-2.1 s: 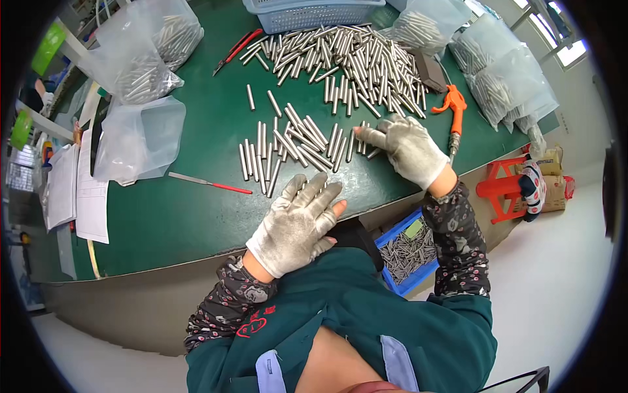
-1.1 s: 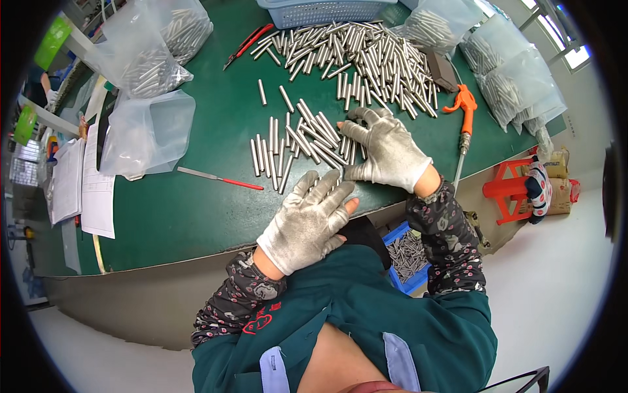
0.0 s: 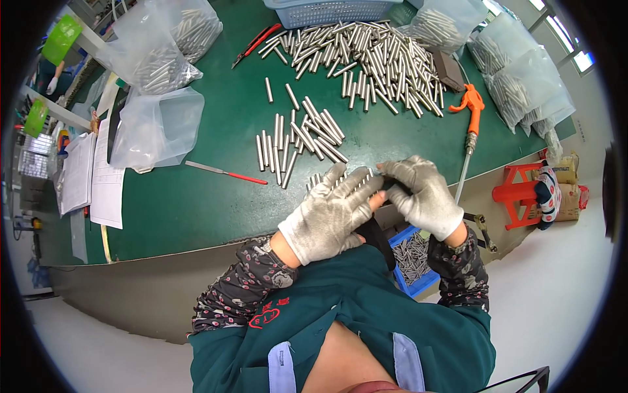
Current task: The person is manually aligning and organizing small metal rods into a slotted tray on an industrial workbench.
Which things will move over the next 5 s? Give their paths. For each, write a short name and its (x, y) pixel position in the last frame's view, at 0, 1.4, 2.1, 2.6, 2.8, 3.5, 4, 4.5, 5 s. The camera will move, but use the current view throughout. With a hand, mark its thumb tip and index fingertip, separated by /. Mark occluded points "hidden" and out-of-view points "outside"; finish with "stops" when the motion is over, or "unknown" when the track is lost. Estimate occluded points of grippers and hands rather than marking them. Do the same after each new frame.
row of steel rods: (341, 187) (347, 189) (353, 188) (359, 191) stops
left hand: (358, 247)/(384, 194) (353, 241)/(382, 203) (355, 240)/(379, 190) (345, 235)/(356, 185) (347, 236)/(357, 187) stops
right hand: (393, 192)/(382, 171) (411, 160)/(413, 155) (401, 183)/(390, 179) (388, 182)/(369, 161) (384, 167)/(370, 148) (346, 99)/(349, 99) (343, 105)/(345, 103) (364, 101)/(362, 101) (359, 97)/(358, 96)

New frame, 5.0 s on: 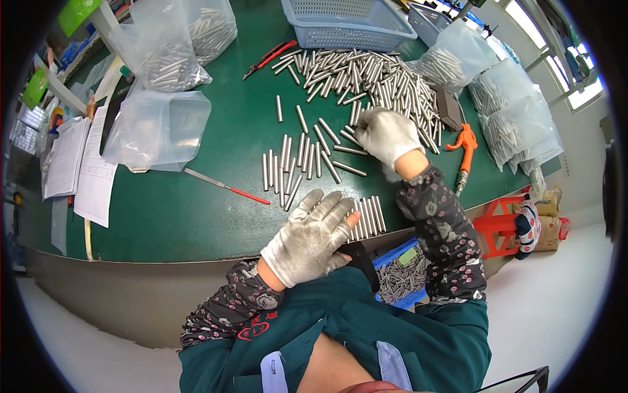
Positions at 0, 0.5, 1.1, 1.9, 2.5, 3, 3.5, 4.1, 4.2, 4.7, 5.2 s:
small bunch of steel rods: (279, 174) (279, 174) (279, 174) (279, 174) (279, 174) (279, 174) (279, 174) (282, 175) (283, 182) (258, 177) (258, 172)
left hand: (342, 264)/(358, 216) (345, 261)/(355, 216) (343, 262)/(356, 215) (337, 261)/(354, 215) (320, 172)/(328, 163) (390, 171)/(396, 162) (265, 165)/(262, 151) (281, 186)/(268, 181) (279, 196)/(267, 189) (284, 235)/(296, 230) (274, 182)/(239, 150)
right hand: (364, 128)/(362, 126) (365, 123)/(361, 116) (345, 164)/(349, 142) (392, 206)/(392, 190) (404, 195)/(402, 179) (399, 164)/(388, 156) (409, 182)/(412, 177) (407, 175)/(406, 170) stops

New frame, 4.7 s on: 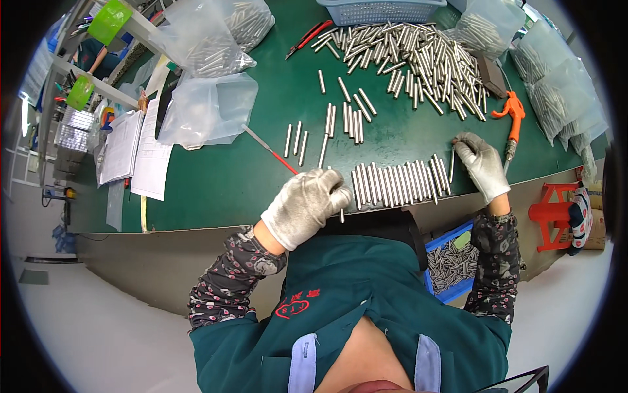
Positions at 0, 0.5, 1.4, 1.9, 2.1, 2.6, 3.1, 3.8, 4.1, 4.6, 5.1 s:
row of steel rods: (398, 183) (398, 183) (398, 183) (393, 183) (378, 183) (370, 185) (374, 186) (401, 185) (402, 185) (385, 188) (385, 188)
small bunch of steel rods: (304, 145) (306, 142) (327, 189) (342, 191) (335, 188) (327, 190) (332, 188) hidden hidden hidden hidden
left hand: (330, 202)/(342, 195) (321, 151)/(287, 123) (319, 221)/(319, 166) (345, 224)/(346, 169) (330, 225)/(329, 160) (317, 217)/(312, 176) (300, 195)/(312, 187) (354, 219)/(369, 168) (372, 216)/(378, 165) (351, 138)/(321, 111) (335, 124)/(326, 106)
right hand: (458, 145)/(456, 139) (459, 146)/(457, 140) (459, 147)/(460, 139) (440, 165)/(458, 138) (358, 237)/(363, 196) (363, 218)/(372, 188) (415, 196)/(426, 174) (424, 207)/(441, 158) (417, 220)/(430, 152) (432, 206)/(441, 148) (432, 196)/(443, 148)

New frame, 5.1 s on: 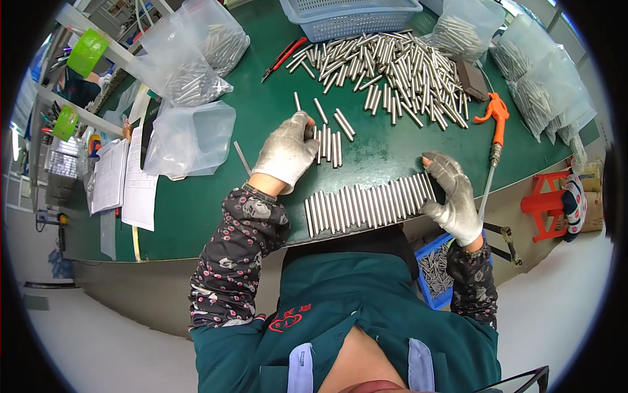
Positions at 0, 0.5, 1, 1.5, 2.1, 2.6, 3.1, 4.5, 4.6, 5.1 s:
row of steel rods: (370, 205) (370, 205) (370, 205) (370, 205) (370, 205) (368, 204) (369, 204) (384, 199) (389, 196) (397, 194)
small bunch of steel rods: (327, 145) (329, 147) (327, 145) (335, 159) (426, 151) (431, 184) (431, 185) hidden hidden hidden
left hand: (315, 145)/(305, 127) (315, 163)/(330, 126) (319, 169)/(320, 125) (320, 161)/(314, 131) (276, 183)/(289, 177) (296, 227)/(297, 210) (303, 247)/(305, 190) (366, 251)/(373, 197) (378, 254)/(387, 198) (389, 252)/(401, 195)
right hand: (416, 211)/(425, 161) (351, 162)/(343, 149) (358, 152)/(350, 146) (345, 147)/(335, 140) (434, 154)/(439, 145) (436, 195)/(444, 165) (439, 201)/(429, 159) (433, 221)/(440, 176) (432, 229)/(440, 189) (439, 224)/(453, 186)

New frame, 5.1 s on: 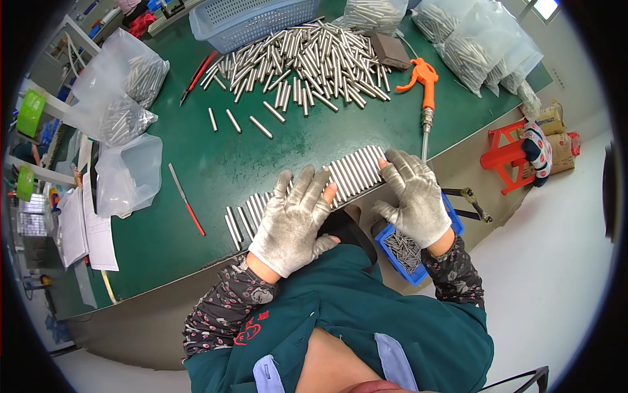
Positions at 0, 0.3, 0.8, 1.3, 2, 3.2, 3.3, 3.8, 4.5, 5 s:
row of steel rods: (330, 184) (315, 201) stops
handful of steel rods: (250, 121) (250, 121) (250, 121) (241, 128) (250, 129) (253, 132) (253, 130) (244, 136) stops
left hand: (334, 244)/(330, 184) (301, 227)/(300, 165) (236, 136)/(216, 103) (253, 146)/(243, 108) (254, 141)/(246, 118) (253, 137)/(264, 118) (259, 144)/(268, 125) (250, 151)/(250, 121) (259, 156)/(253, 117) (243, 110)/(245, 107)
right hand: (380, 204)/(386, 162) (376, 210)/(391, 160) (279, 137)/(295, 114) (273, 123)/(281, 120) (269, 117)/(261, 106) (287, 102)/(275, 102) (284, 105)/(276, 104) (266, 110)/(268, 105) (287, 121)/(277, 120) (279, 118)/(267, 107)

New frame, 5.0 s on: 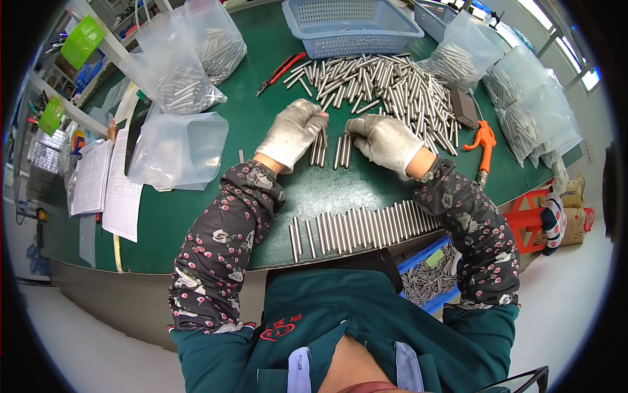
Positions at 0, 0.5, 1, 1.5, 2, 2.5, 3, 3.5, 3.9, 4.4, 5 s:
red-handled metal file: (241, 157) (254, 169) (266, 179) (263, 143) stops
handful of steel rods: (331, 150) (324, 152) (328, 150) (330, 154) (270, 193) (289, 237) (319, 235) hidden hidden hidden hidden
bunch of steel rods: hidden hidden (386, 127) (386, 127) (386, 127) (386, 127) (386, 127) (386, 127) (386, 127) (380, 124) (367, 130)
left hand: (327, 123)/(326, 120) (302, 145)/(289, 140) (260, 199)/(256, 171) (324, 177)/(323, 135) (262, 209)/(260, 172) (287, 257)/(276, 214) (321, 260)/(314, 208) (312, 266)/(312, 211) (362, 162)/(359, 106) (366, 148)/(371, 106) (347, 147)/(349, 123)
right hand: (357, 141)/(348, 127) (345, 155)/(343, 130) (342, 169)/(334, 132) (339, 173)/(332, 135) (284, 180)/(274, 175) (300, 214)/(292, 204) (330, 260)/(328, 205) (392, 152)/(395, 148) (396, 139)/(401, 141) (392, 128)/(379, 120) (377, 137)/(366, 115)

